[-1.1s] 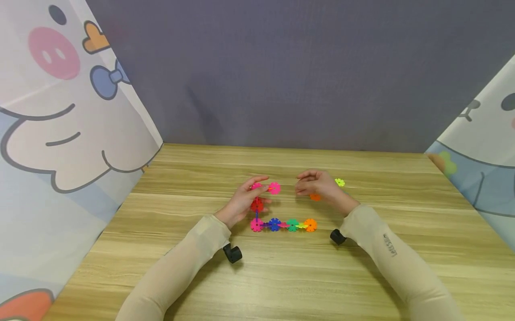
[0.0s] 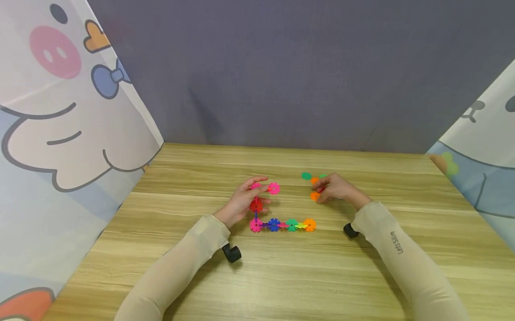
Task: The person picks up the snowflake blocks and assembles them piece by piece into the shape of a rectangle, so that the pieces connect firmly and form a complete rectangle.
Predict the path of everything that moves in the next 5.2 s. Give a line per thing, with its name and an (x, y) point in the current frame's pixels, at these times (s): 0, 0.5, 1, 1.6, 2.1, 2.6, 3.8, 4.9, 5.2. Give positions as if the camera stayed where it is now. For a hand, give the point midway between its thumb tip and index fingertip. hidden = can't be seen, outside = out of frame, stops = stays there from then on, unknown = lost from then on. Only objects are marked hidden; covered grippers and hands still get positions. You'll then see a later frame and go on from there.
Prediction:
orange snowflake block: (315, 196) (315, 196) (317, 195) (309, 195) (300, 190) (292, 189) (285, 186) stops
right hand: (317, 198) (317, 199) (319, 200) (313, 196) (303, 192) (295, 190) (288, 189) (284, 191) (284, 190)

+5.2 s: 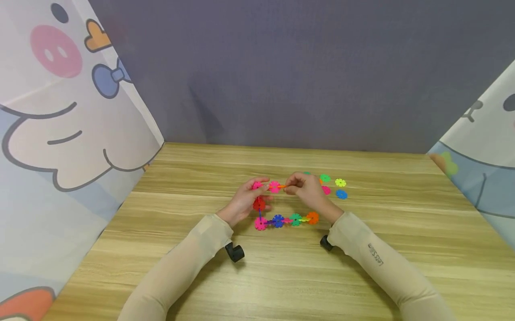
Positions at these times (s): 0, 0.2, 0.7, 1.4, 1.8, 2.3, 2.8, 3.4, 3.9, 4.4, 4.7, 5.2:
teal snowflake block: (307, 173) (307, 173) (307, 173) (307, 173) (307, 173) (306, 175) (307, 175) (307, 176) (305, 181) (302, 182) (300, 185) (297, 185)
right hand: (285, 190) (286, 190) (288, 188) (306, 179) (309, 176) (309, 174) (309, 178) (309, 178) (307, 180) (305, 182) (303, 184) (301, 186)

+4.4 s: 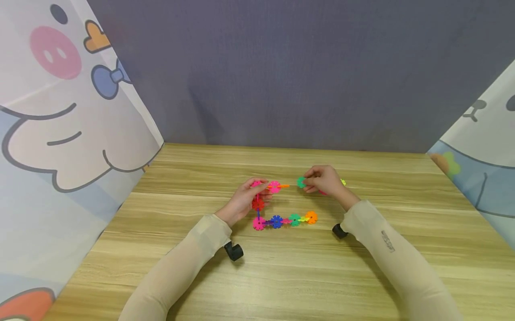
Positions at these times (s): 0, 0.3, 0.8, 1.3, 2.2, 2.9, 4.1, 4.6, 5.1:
teal snowflake block: (302, 183) (300, 185) (297, 186) (294, 187) (292, 188) (292, 186) (288, 182) stops
right hand: (305, 182) (303, 184) (301, 186) (298, 186) (295, 188) (294, 186) (307, 176) (322, 171) (320, 177)

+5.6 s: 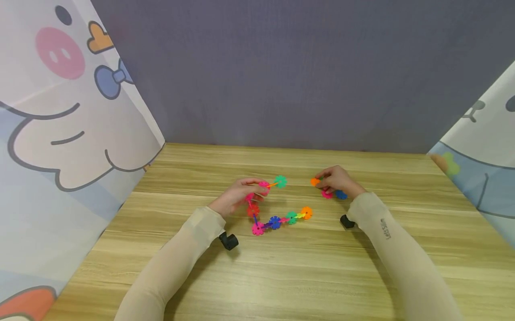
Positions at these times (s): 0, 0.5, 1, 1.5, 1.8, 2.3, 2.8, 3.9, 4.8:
orange snowflake block: (315, 182) (316, 183) (309, 185) (297, 180) (292, 179) (288, 179) stops
right hand: (318, 184) (318, 185) (312, 185) (301, 181) (295, 181) (291, 180) stops

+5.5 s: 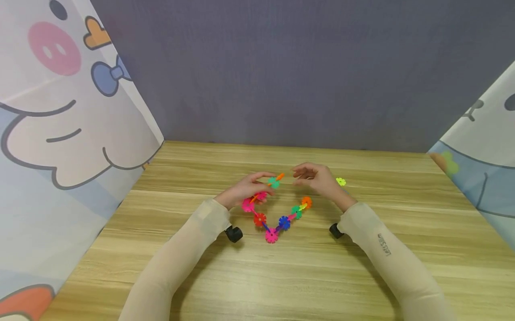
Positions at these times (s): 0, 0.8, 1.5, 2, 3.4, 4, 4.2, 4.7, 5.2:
teal snowflake block: (274, 183) (264, 180) (262, 182) (263, 184) stops
orange snowflake block: (280, 177) (269, 172) (267, 175) (267, 174) (269, 176) stops
light green snowflake block: (327, 177) (327, 177) (327, 177) (325, 178) (322, 182) (310, 180) (305, 180) (292, 180) (285, 178)
left hand: (274, 183) (264, 181) (263, 183) (266, 177) (267, 179) stops
right hand: (295, 177) (328, 169) (330, 176) (328, 180) (324, 181) (313, 179) (306, 179) (294, 179) (285, 175)

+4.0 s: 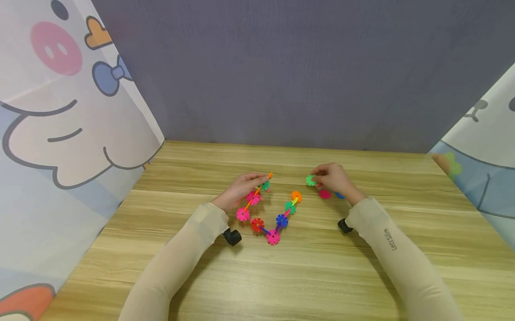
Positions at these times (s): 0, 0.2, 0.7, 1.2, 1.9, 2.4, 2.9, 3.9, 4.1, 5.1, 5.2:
light green snowflake block: (311, 180) (305, 180) (293, 180) (286, 178) (280, 173) (278, 174) (277, 177) (279, 179) (277, 178) (266, 171) (265, 171)
right hand: (314, 179) (307, 179) (295, 179) (286, 175) (280, 168) (279, 169) (278, 172) (279, 174) (283, 173) (332, 173) (334, 174)

